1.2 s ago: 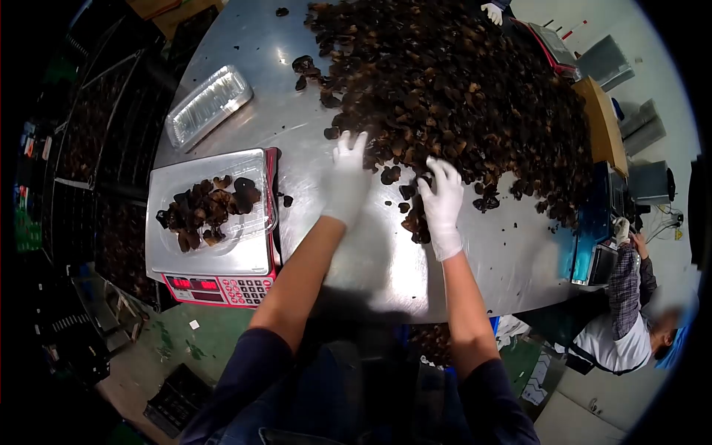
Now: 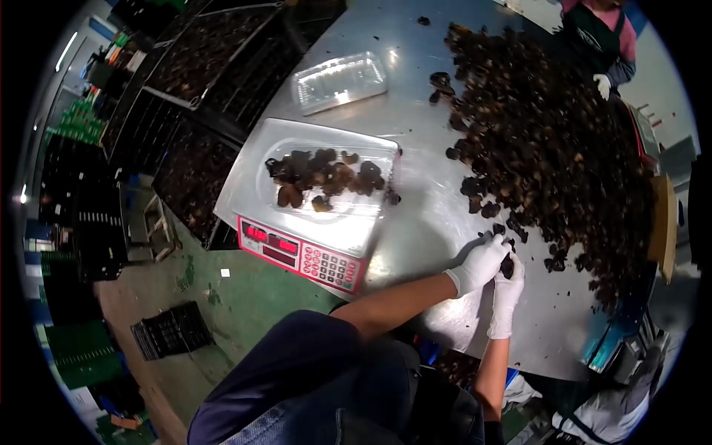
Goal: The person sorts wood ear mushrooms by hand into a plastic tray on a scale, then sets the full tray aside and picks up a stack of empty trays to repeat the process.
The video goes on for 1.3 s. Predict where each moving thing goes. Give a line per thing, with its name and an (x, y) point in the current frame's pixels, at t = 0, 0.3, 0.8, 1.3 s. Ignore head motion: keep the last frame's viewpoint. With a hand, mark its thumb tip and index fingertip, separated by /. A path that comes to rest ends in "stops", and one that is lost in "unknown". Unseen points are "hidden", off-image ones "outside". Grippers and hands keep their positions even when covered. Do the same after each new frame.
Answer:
handful of dark brown wood ear mushrooms: (507, 266) (458, 217) (366, 181) (357, 186)
left hand: (497, 258)/(503, 248) (439, 217)/(444, 200) (353, 198)/(339, 150) (244, 179)/(218, 157)
right hand: (496, 268)/(506, 251) (454, 228)/(457, 200) (378, 212)/(385, 165) (410, 225)/(419, 189)

